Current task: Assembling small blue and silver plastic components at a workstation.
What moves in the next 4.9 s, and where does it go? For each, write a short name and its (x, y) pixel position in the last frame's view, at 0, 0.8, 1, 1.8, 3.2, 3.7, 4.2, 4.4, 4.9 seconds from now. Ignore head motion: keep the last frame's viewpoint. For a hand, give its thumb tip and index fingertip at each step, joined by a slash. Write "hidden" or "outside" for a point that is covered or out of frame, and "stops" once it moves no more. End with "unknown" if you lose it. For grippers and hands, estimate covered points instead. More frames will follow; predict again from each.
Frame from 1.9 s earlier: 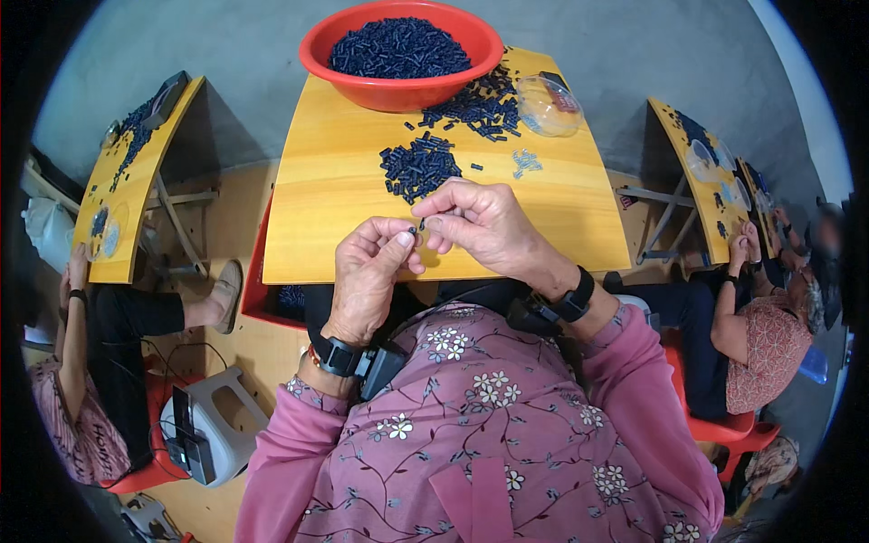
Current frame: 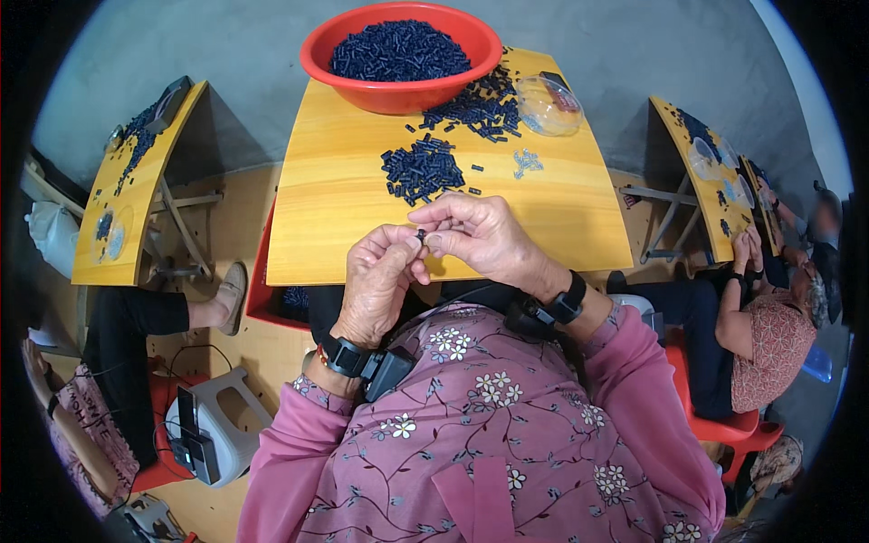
left hand: (411, 240)/(416, 242) (407, 235)/(417, 238) (409, 236)/(415, 242) (411, 242)/(414, 245) (240, 220)/(225, 214) (350, 215)/(341, 199) (387, 225)/(383, 217) (390, 227)/(386, 219) (393, 228)/(389, 221)
right hand: (429, 237)/(419, 225) (424, 255)/(437, 238) (421, 253)/(422, 231) (418, 262)/(426, 247) (537, 181)/(534, 175) (538, 185)/(537, 181) (535, 183)/(533, 184) (534, 178)/(533, 176) (522, 191)/(518, 187)

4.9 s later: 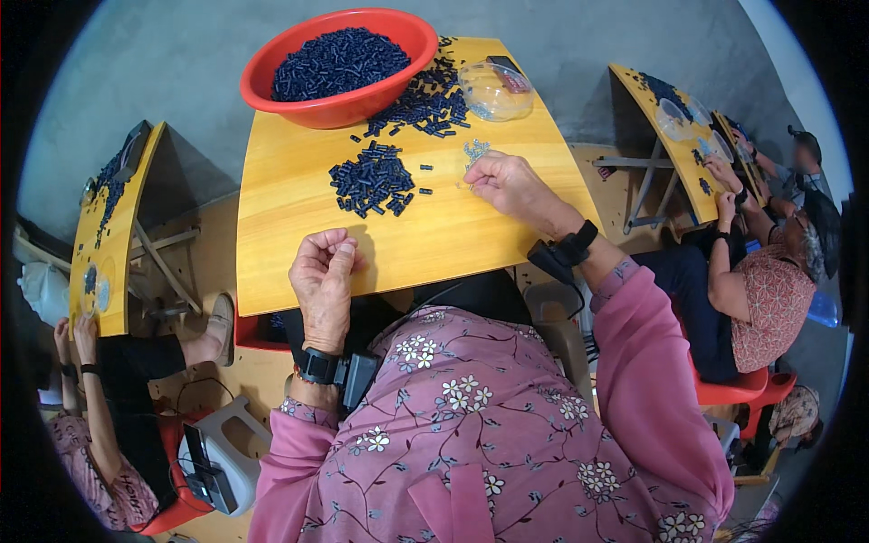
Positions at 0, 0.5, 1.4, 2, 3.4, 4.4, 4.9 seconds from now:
tiny silver spring: hidden hidden hidden hidden hidden (491, 168) (526, 175)
left hand: (347, 243)/(344, 236) (349, 244)/(346, 235) (354, 230)/(352, 219) (398, 222)/(395, 219) (400, 229)/(403, 222) (367, 241)/(368, 230) (373, 255)/(372, 244)
right hand: (477, 184)/(473, 180) (481, 184)/(479, 183) (464, 193)/(455, 189) (477, 247)/(469, 246) (526, 183)/(524, 180) (499, 173)/(498, 168) (532, 182)/(528, 175)

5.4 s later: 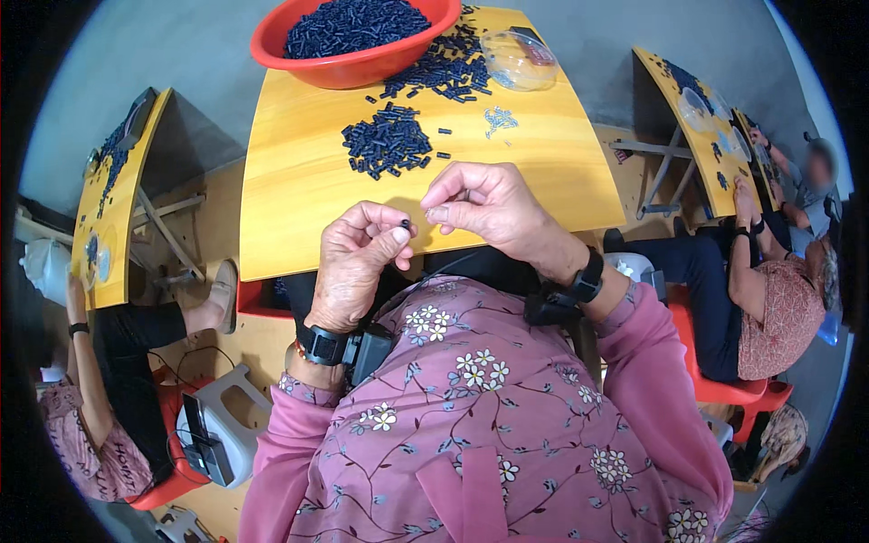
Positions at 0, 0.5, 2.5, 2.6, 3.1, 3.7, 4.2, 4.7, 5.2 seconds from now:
small dark blue plastic sleeve: (406, 224) (409, 227) (322, 200) (321, 200) (331, 198) (358, 202) (358, 200) (352, 197) (384, 208)
left hand: (402, 229)/(401, 219) (408, 229)/(403, 225) (323, 205)/(316, 200) (323, 203)/(317, 198) (334, 201)/(327, 197) (361, 206)/(358, 201) (359, 204)/(356, 199) (354, 202)/(352, 194) (382, 214)/(382, 206)
right hand: (433, 211)/(428, 206) (419, 221)/(413, 214) (394, 172)/(385, 165) (389, 174)/(380, 170) (419, 161)/(406, 153) (397, 160)/(397, 158) (393, 160)/(400, 159) (407, 153)/(403, 146) (400, 187)/(390, 180)

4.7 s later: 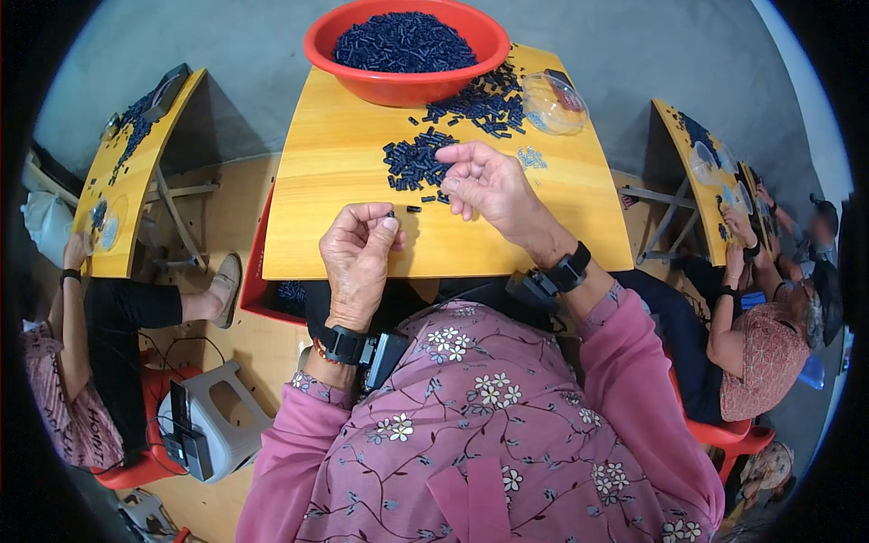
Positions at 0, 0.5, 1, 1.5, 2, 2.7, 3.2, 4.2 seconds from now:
small dark blue plastic sleeve: (390, 214) (422, 229) (422, 230) (422, 229) (422, 236) (427, 239) (429, 241) hidden
small dark blue plastic insert: hidden (433, 213) (427, 222) (425, 221) (423, 227) (428, 232) (430, 235) hidden
left hand: (392, 219)/(390, 211) (420, 235)/(419, 227) (417, 234)/(421, 228) (416, 234)/(421, 226) (415, 238)/(420, 233) (422, 240)/(427, 235) (417, 240)/(426, 242) (415, 243)/(420, 245)
right hand: (450, 180)/(446, 173) (443, 212)/(433, 204) (436, 221)/(426, 212) (430, 217)/(423, 209) (433, 223)/(425, 219) (440, 225)/(429, 224) (445, 249)/(429, 233) (425, 261)/(438, 245)

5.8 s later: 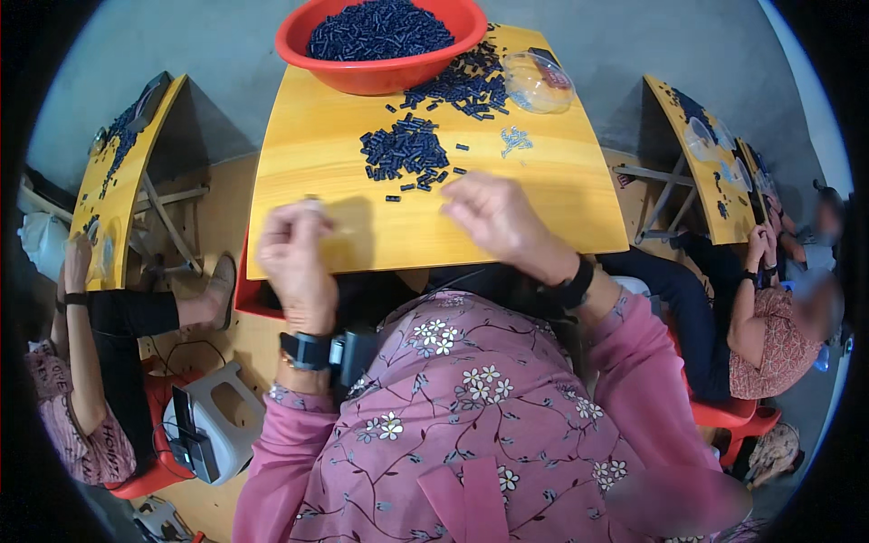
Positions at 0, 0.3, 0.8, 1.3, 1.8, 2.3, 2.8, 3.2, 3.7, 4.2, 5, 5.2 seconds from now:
small dark blue plastic sleeve: (312, 201) (226, 225) hidden hidden hidden hidden hidden hidden hidden hidden hidden hidden
small dark blue plastic sleeve: (459, 171) (459, 171) (443, 188) (423, 206) (404, 225) (404, 227) (403, 226) (401, 229) (403, 231) (400, 229) stops
tiny silver spring: hidden hidden hidden hidden hidden (501, 163) (405, 210) (402, 222) hidden hidden hidden hidden
left hand: (318, 210)/(318, 214) (220, 226)/(211, 226) (318, 201)/(318, 189) (411, 238)/(407, 237) (393, 227)/(398, 222) (396, 228)/(399, 223) (395, 227)/(400, 223) (400, 230)/(401, 223) (397, 229)/(402, 229) (402, 237)/(406, 236) (392, 226)/(393, 221) (388, 224)/(393, 219)
right hand: (449, 214)/(448, 201) (468, 175)/(466, 171) (451, 193)/(443, 189) (421, 238)/(418, 237) (530, 158)/(528, 155) (506, 169)/(506, 171) (415, 206)/(408, 202) (406, 215)/(403, 214) (413, 227)/(405, 222) (420, 241)/(417, 241) (454, 176)/(445, 171) (442, 185)/(437, 180)

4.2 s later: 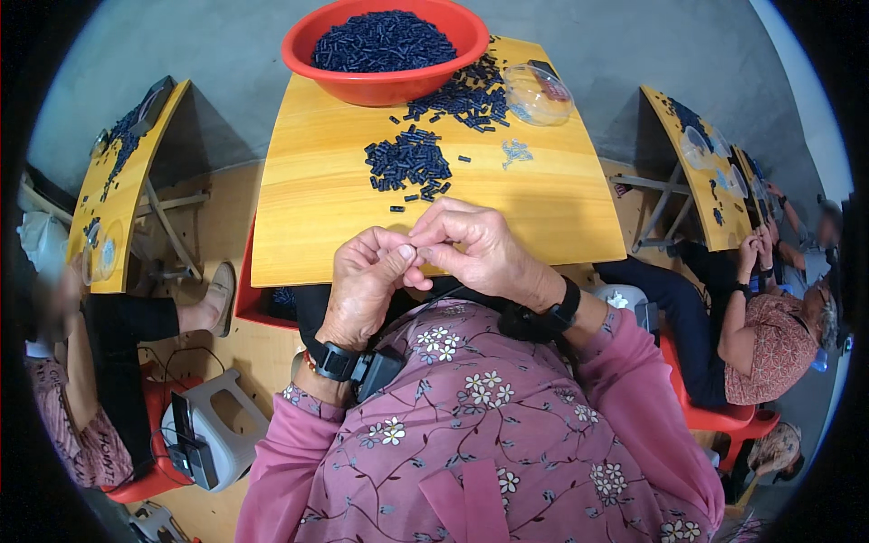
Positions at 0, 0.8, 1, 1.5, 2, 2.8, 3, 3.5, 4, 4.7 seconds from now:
small dark blue plastic insert: hidden hidden hidden hidden hidden (406, 224) (406, 226) (409, 230) (412, 239) (416, 241)
left hand: (408, 246)/(411, 245) (397, 236)/(398, 230) (393, 234)/(398, 228) (389, 233)/(397, 225) (392, 234)/(399, 226) (399, 238)/(406, 235) (402, 238)/(409, 234) (405, 240)/(411, 238) (409, 249)/(414, 246) (412, 250)/(416, 247)
right hand: (425, 250)/(422, 251) (457, 188)/(448, 182) (445, 196)/(440, 191) (445, 197)/(444, 195) (443, 181)/(445, 176) (413, 224)/(405, 214) (415, 226)/(405, 214) (416, 227)/(406, 221) (422, 235)/(416, 234) (428, 236)/(424, 241)

